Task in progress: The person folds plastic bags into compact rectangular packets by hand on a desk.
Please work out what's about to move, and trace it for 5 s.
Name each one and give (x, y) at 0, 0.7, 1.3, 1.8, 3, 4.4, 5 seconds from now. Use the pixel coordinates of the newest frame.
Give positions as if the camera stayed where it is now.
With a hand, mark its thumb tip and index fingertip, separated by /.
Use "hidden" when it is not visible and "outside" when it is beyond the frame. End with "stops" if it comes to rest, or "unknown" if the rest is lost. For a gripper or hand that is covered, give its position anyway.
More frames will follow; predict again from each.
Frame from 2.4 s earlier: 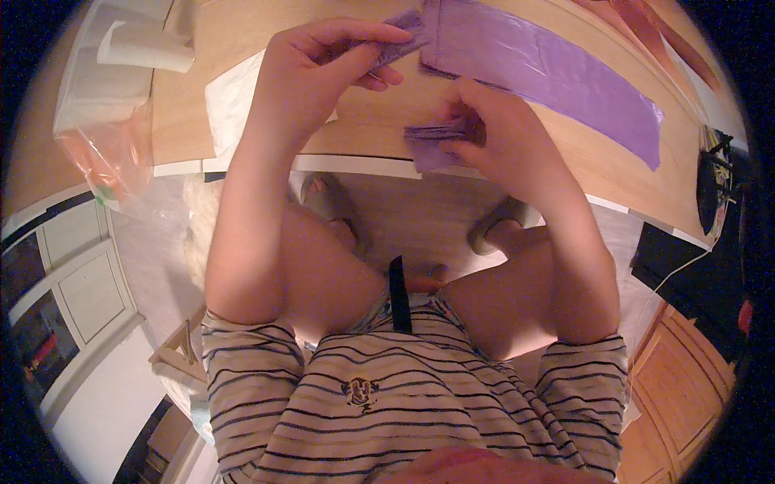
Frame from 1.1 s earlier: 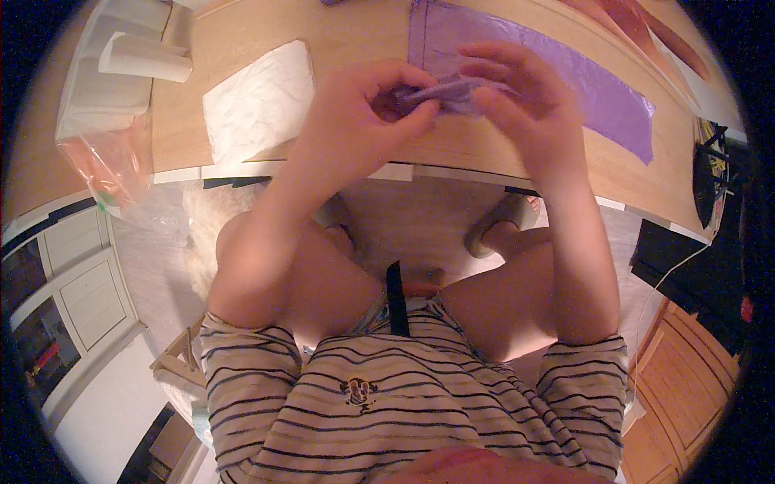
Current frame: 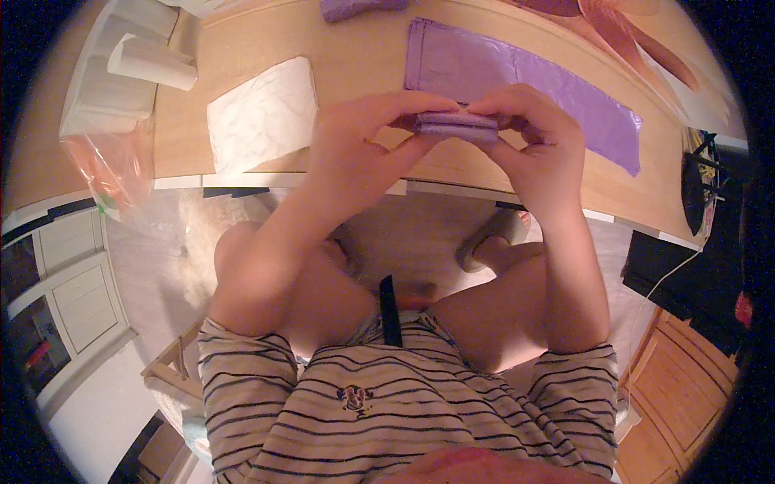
small folded purple bag packet: (455, 120) (465, 113) (464, 122) (453, 125) (374, 46) (343, 46) (338, 48)
left hand: (437, 136)/(451, 102) (441, 139)/(448, 98) (445, 137)/(453, 102) (442, 145)/(448, 116) (363, 60)/(375, 41) (351, 89)/(343, 31) (324, 55)/(331, 13)
right hand: (477, 133)/(474, 103) (494, 128)/(506, 111) (479, 132)/(501, 115) (470, 137)/(467, 113) (454, 92)/(455, 59) (526, 126)/(527, 108) (420, 134)/(413, 98)

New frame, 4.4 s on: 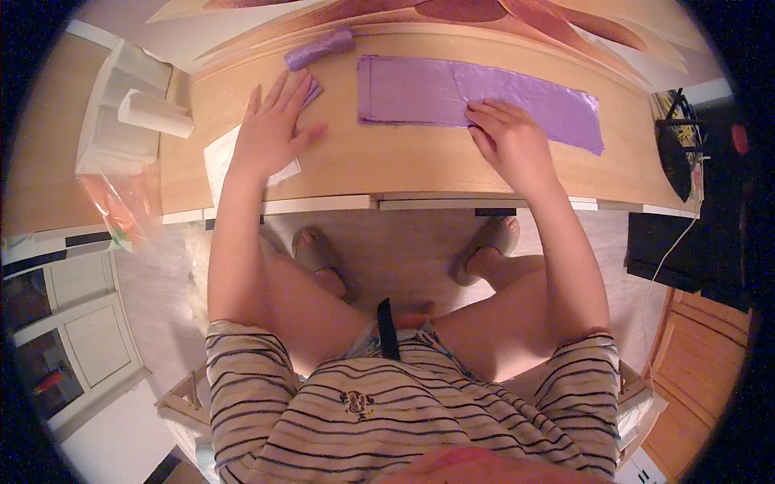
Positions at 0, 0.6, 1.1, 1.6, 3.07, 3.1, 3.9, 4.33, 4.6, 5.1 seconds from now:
purple plastic bag: (484, 93) (484, 93) (484, 93) (480, 96) (479, 84) (480, 86) (436, 161) (431, 134) (424, 137) (459, 148)
left hand: (320, 126)/(308, 76) (290, 100)/(290, 65) (315, 117)/(320, 104) (366, 123)/(370, 110) (347, 111)/(350, 98) (347, 112)/(350, 98) (414, 163)/(416, 88) (393, 154)/(391, 137) (402, 161)/(403, 147) (408, 168)/(409, 160)
right hand: (477, 130)/(475, 114) (381, 155)/(370, 125) (387, 140)/(379, 112) (390, 118)/(389, 111) (449, 93)/(451, 77) (458, 90)/(461, 73) (413, 210)/(412, 185) (443, 169)/(448, 117) (450, 139)/(452, 140) (513, 108)/(516, 107)

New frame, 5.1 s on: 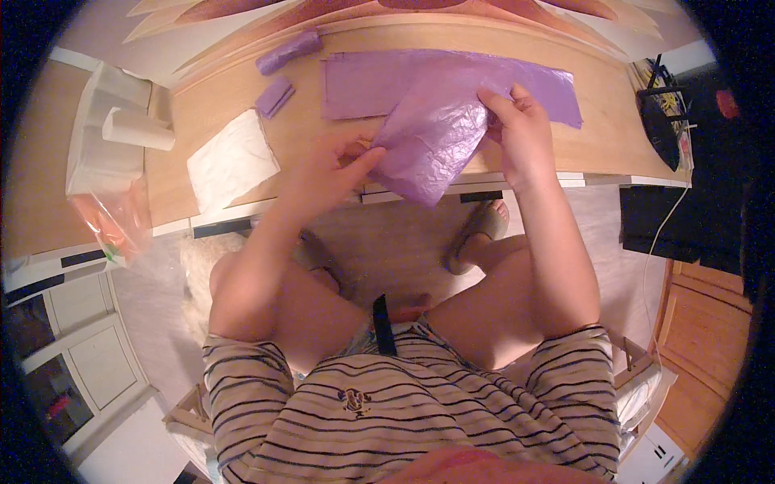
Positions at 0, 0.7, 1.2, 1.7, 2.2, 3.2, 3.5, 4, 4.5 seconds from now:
purple plastic bag: (434, 133) (410, 147) (414, 145) (411, 146) (405, 143) (402, 127) (410, 110) (373, 142) (377, 163)
left hand: (382, 157)/(384, 150) (367, 158)/(373, 123) (367, 173)/(367, 132) (369, 158)/(363, 120) (385, 168)/(354, 82) (356, 126)/(345, 72) (380, 164)/(382, 101) (343, 147)/(333, 124) (315, 115)/(316, 107)
right hand: (482, 87)/(486, 86) (476, 125)/(480, 111) (468, 134)/(484, 118) (465, 136)/(474, 126) (441, 149)/(435, 94) (423, 103)/(454, 56) (448, 91)/(467, 45) (435, 147)/(430, 93) (438, 100)/(435, 72)

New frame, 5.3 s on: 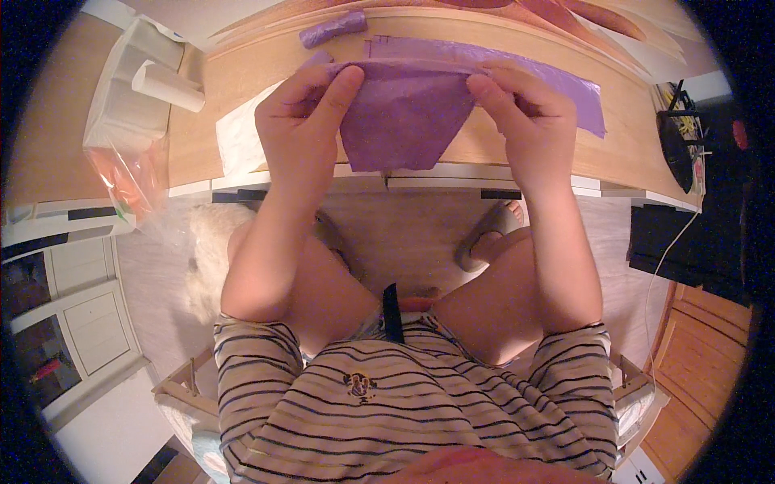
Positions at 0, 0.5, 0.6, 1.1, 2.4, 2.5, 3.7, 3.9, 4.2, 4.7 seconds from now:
purple plastic bag: (404, 111) (426, 109) (427, 109) (435, 109) (455, 108) (454, 109) (457, 124) (458, 124) (447, 109) (451, 113)
left hand: (349, 74)/(347, 67) (345, 79)/(349, 48) (351, 78)/(356, 51) (358, 75)/(367, 58) (430, 179)/(438, 107) (430, 181)/(440, 110) (434, 177)/(445, 121) (434, 181)/(448, 120) (460, 185)/(482, 134) (470, 192)/(497, 150)
right hand: (466, 84)/(465, 79) (490, 73)/(485, 65) (490, 74)/(485, 66) (493, 69)/(482, 65) (469, 49)/(469, 57) (469, 49)/(469, 58) (423, 78)/(423, 43) (427, 68)/(425, 35) (423, 73)/(420, 37) (424, 71)/(421, 40)

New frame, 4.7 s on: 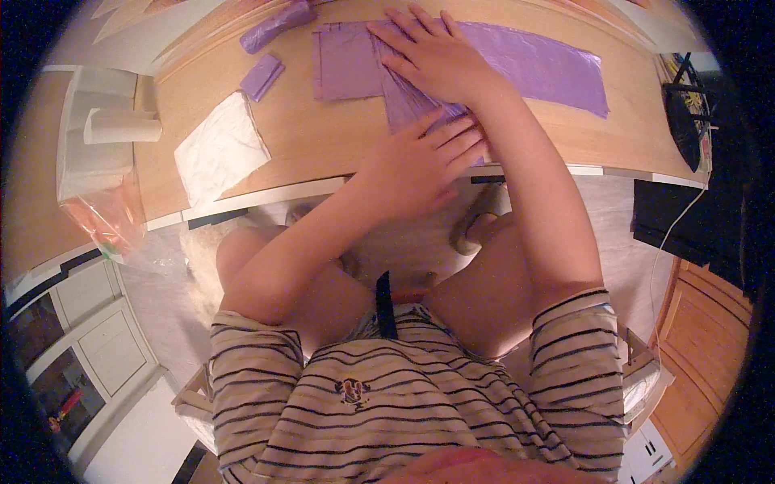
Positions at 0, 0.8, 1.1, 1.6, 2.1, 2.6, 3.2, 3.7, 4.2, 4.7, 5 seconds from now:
purple plastic bag: (424, 103) (420, 72) (420, 72) (428, 75) (436, 104) (433, 114) (427, 119) (421, 124) (405, 112) stops
left hand: (453, 190)/(481, 142) (460, 156)/(470, 97) (461, 164)/(478, 107) (457, 177)/(469, 114) (449, 191)/(462, 117) (427, 161)/(418, 118) (426, 170)/(388, 126) (413, 171)/(376, 111) (380, 166)/(355, 98) (368, 138)/(354, 116) (383, 143)/(360, 136)
right hand: (388, 57)/(382, 21) (439, 35)/(449, 23) (441, 38)/(440, 22) (458, 32)/(455, 28) (481, 82)/(472, 72) (480, 112)/(471, 103) (477, 138)/(471, 130) (475, 156)/(469, 147) (471, 153)/(467, 145) (451, 93)/(465, 89) (461, 126)/(471, 115)

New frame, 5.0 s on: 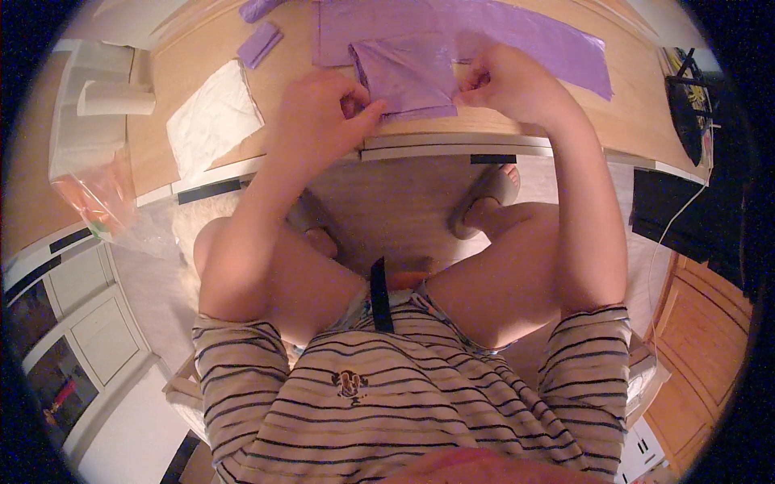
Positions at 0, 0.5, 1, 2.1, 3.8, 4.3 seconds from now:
purple plastic bag: (404, 77) (401, 83) (409, 83) (398, 82) (396, 92) (398, 91)
left hand: (382, 111)/(357, 104) (365, 114)/(349, 114) (415, 121)/(402, 53) (428, 144)/(428, 74) (378, 135)/(377, 113) (371, 120)/(371, 80)
right hand: (463, 97)/(474, 88) (462, 107)/(470, 102) (458, 110)/(467, 101) (410, 59)/(415, 37) (428, 135)/(411, 109) (446, 99)/(442, 82)

